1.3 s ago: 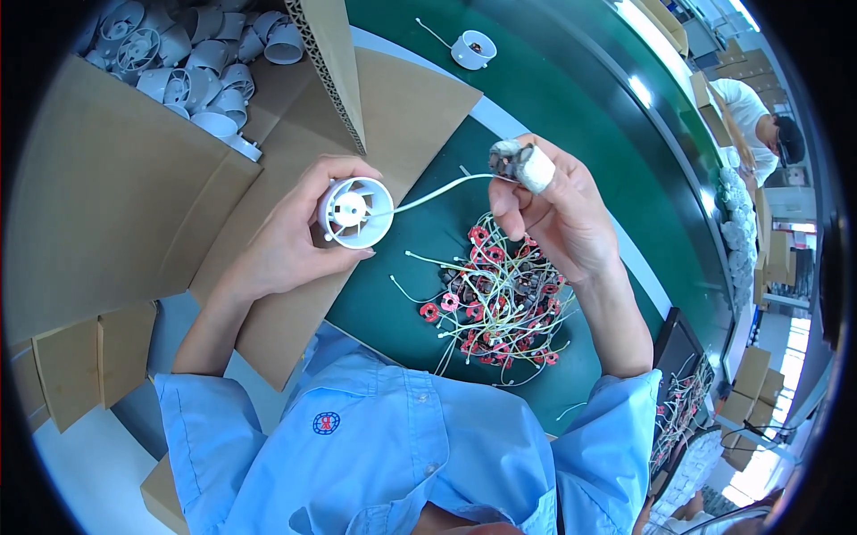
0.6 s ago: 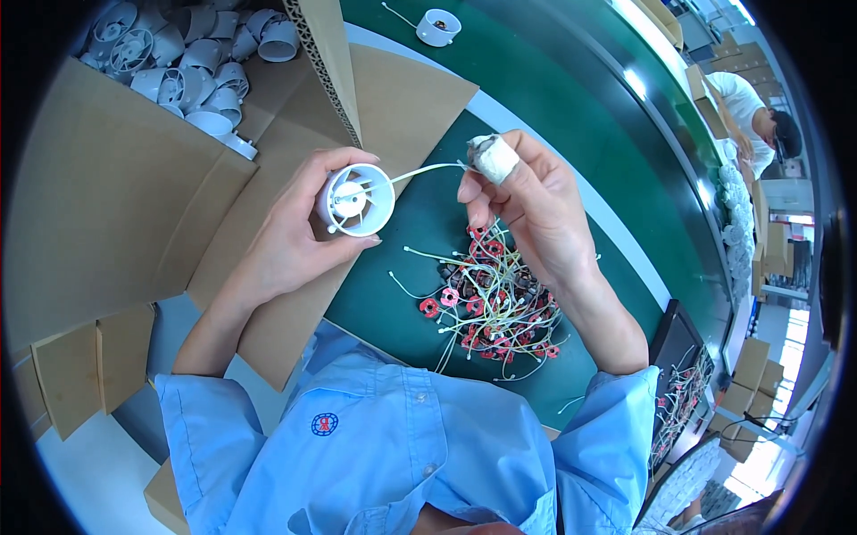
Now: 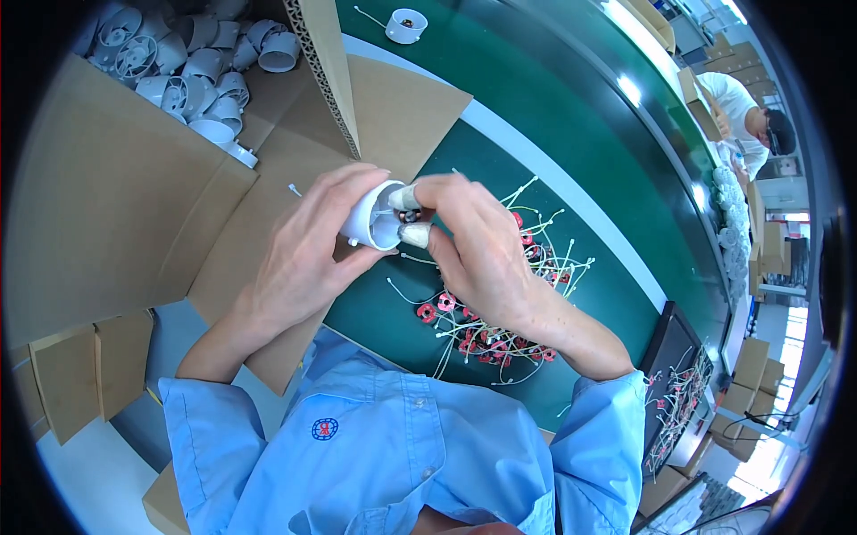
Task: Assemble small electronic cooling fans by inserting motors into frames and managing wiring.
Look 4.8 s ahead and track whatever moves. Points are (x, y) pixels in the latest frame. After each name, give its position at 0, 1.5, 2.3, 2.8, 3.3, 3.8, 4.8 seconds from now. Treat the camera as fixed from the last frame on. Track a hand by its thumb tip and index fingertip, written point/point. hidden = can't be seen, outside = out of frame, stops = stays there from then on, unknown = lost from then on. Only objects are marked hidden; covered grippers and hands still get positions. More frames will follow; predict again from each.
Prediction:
white plastic fan frame: (376, 217) (583, 126) stops
small motor with white wire: (411, 215) (590, 128) stops
white plastic fan frame: hidden hidden (306, 159) (347, 205) (357, 209) (356, 228) (360, 245)
small motor with white wire: hidden hidden (571, 202) (573, 223) (549, 207) (524, 197) (451, 247)
left hand: (383, 246)/(387, 169) (301, 77)/(292, 54) (312, 169)/(307, 119) (327, 232)/(359, 183) (361, 248)/(380, 185) (353, 267)/(374, 178) (348, 287)/(388, 205)
right hand: (433, 226)/(413, 201) (581, 153)/(579, 141) (572, 218)/(569, 190) (598, 233)/(568, 192) (581, 212)/(529, 181) (559, 192)/(495, 163) (471, 244)/(430, 224)

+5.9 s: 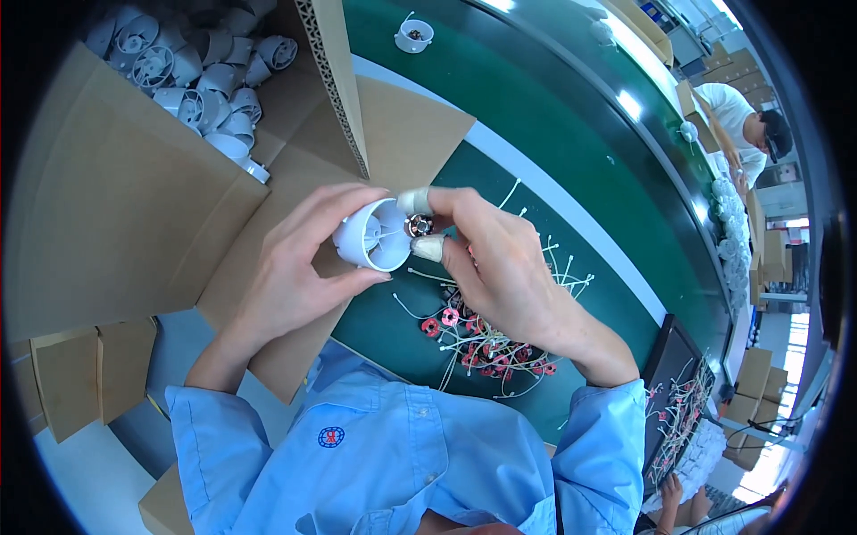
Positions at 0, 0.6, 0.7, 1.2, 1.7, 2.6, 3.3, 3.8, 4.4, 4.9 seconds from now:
white plastic fan frame: (374, 235) (372, 229) (374, 230) (398, 218) (553, 140) (402, 8) stops
small motor with white wire: (419, 226) (390, 230) (393, 236) (416, 221) (562, 142) (554, 111) stops
left hand: (378, 275)/(383, 195) (385, 264)/(386, 191) (389, 264)/(387, 190) (365, 242)/(360, 169) (241, 25)/(258, 9) (349, 199)/(354, 174) (367, 205)/(367, 184) (357, 201)/(351, 178) (371, 190)/(368, 175) (350, 181)/(347, 149)
right hand: (438, 245)/(418, 217) (415, 236)/(400, 221) (417, 228)/(404, 214) (445, 216)/(433, 194) (576, 152)/(575, 141) (232, 119)/(202, 104) (107, 96)/(110, 79) (157, 3)/(167, 5) (308, 34)/(311, 20) (244, 69)/(241, 24)

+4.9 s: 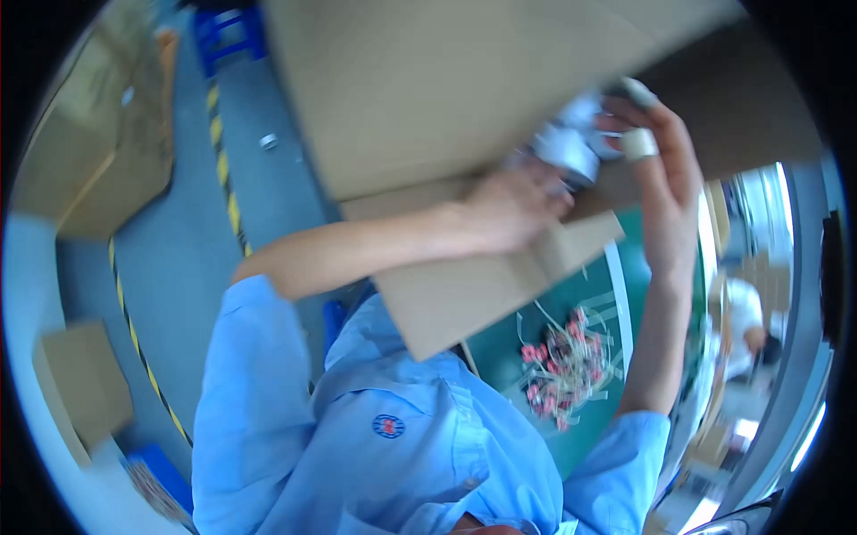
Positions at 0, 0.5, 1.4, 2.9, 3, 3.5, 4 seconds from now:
white plastic fan frame: hidden hidden (567, 249) (572, 280) (572, 271) (593, 287) (554, 255)
small motor with white wire: hidden hidden (606, 322) (677, 296) (680, 289) (665, 307) (661, 400)
left hand: (549, 219)/(561, 197) (530, 184)/(573, 179) (552, 240)/(600, 229) (558, 317)/(584, 259) (552, 299)/(594, 256) (590, 321)/(590, 271) (540, 270)/(574, 248)
right hand: (646, 141)/(646, 101) (614, 321)/(613, 308) (610, 331)/(613, 311) (669, 300)/(686, 276) (674, 297)/(686, 276) (658, 318)/(661, 300) (653, 409)/(660, 396)

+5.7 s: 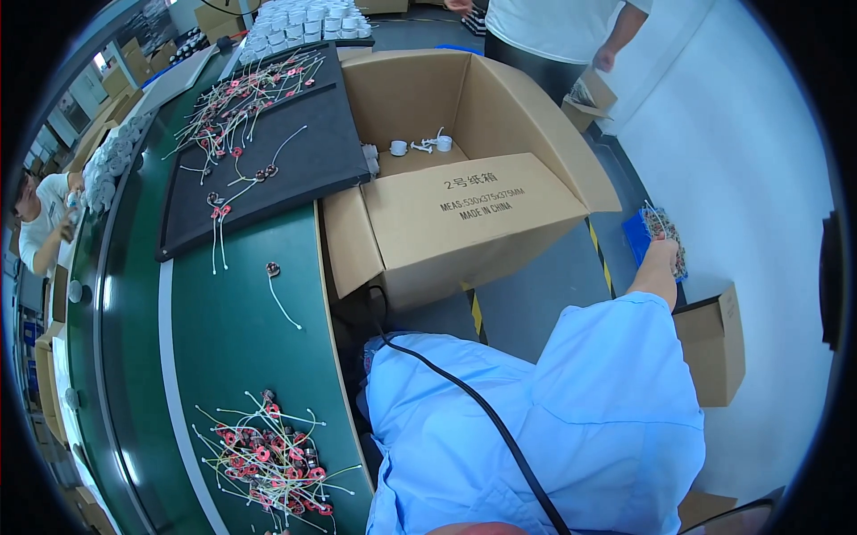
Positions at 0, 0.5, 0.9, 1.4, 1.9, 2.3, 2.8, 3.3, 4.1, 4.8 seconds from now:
small motor with white wire: hidden hidden hidden (414, 62) (336, 86) (263, 98) (142, 455) outside outside outside
right hand: (694, 150)/(696, 166) (651, 284)/(650, 289) (659, 273)/(656, 272) (423, 55)/(408, 53) (332, 83)/(326, 84) (265, 96)/(255, 101) (135, 447)/(133, 456) outside outside outside

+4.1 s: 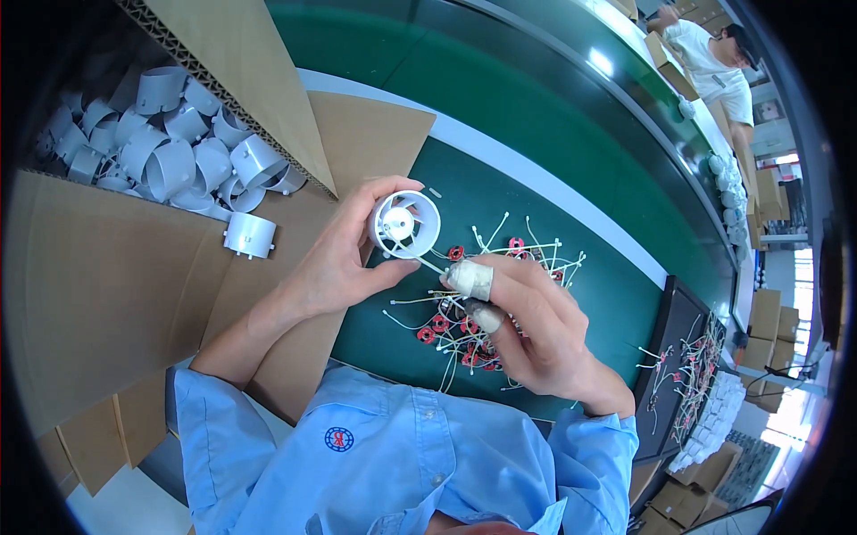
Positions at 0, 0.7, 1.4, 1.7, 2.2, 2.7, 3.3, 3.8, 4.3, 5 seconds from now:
white plastic fan frame: (404, 225) (415, 257) (433, 249) (432, 249) (368, 237) (488, 104) (518, 173) (519, 180) (505, 185) (533, 123)
small motor with white wire: (465, 297) (441, 257) (443, 255) (438, 254) (376, 236) (487, 106) (515, 169) (519, 180) (507, 187) (535, 125)
left hand: (410, 268)/(417, 183) (426, 295)/(447, 219) (444, 288)/(466, 219) (448, 286)/(463, 222) (431, 288)/(449, 221) (515, 152)/(531, 102) (534, 204)/(572, 158) (524, 212)/(555, 160) (514, 220)/(546, 168) (321, 217)/(326, 175)
right hand: (489, 297)/(469, 270) (472, 280)/(438, 254) (478, 265)/(464, 248) (479, 256)/(474, 240) (462, 268)/(462, 247) (600, 287)/(598, 276) (543, 179)/(533, 155) (553, 188)/(575, 157) (544, 203)/(544, 182) (555, 136)/(556, 129)

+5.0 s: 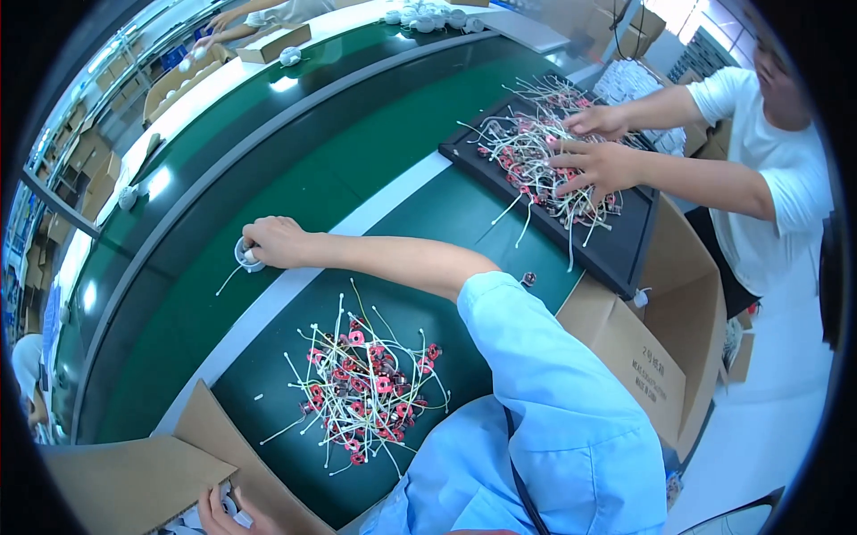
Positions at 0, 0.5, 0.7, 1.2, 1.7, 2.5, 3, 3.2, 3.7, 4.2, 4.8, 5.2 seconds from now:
white plastic fan frame: (249, 254) (173, 341) stops
small motor with white wire: (250, 254) (172, 341) stops
white plastic fan frame: hidden hidden hidden hidden outside (275, 442) (275, 429) (280, 426) (263, 423) stops
small motor with white wire: hidden hidden hidden (354, 308) (348, 283) (348, 291) (277, 329) (270, 338) (262, 365) (268, 366) (273, 423) (268, 428)
left hand: (239, 490)/(209, 483) (226, 486)/(202, 486) (242, 496)/(220, 493) (261, 513)/(229, 503) outside (299, 452)/(252, 411) (305, 442)/(258, 402) (306, 432)/(258, 402) (296, 428)/(243, 410) (292, 428)/(233, 412) (293, 432)/(241, 414) (292, 432)/(243, 412)
right hand: (251, 255)/(249, 247) (325, 270)/(319, 257) (349, 290)/(343, 280) (362, 306)/(344, 297) (353, 287)/(341, 275) (361, 304)/(330, 286) (276, 333)/(253, 320) (267, 342)/(255, 333) (260, 366)/(266, 356) (267, 370)/(269, 355) (286, 415)/(262, 414) (280, 414)/(262, 415)

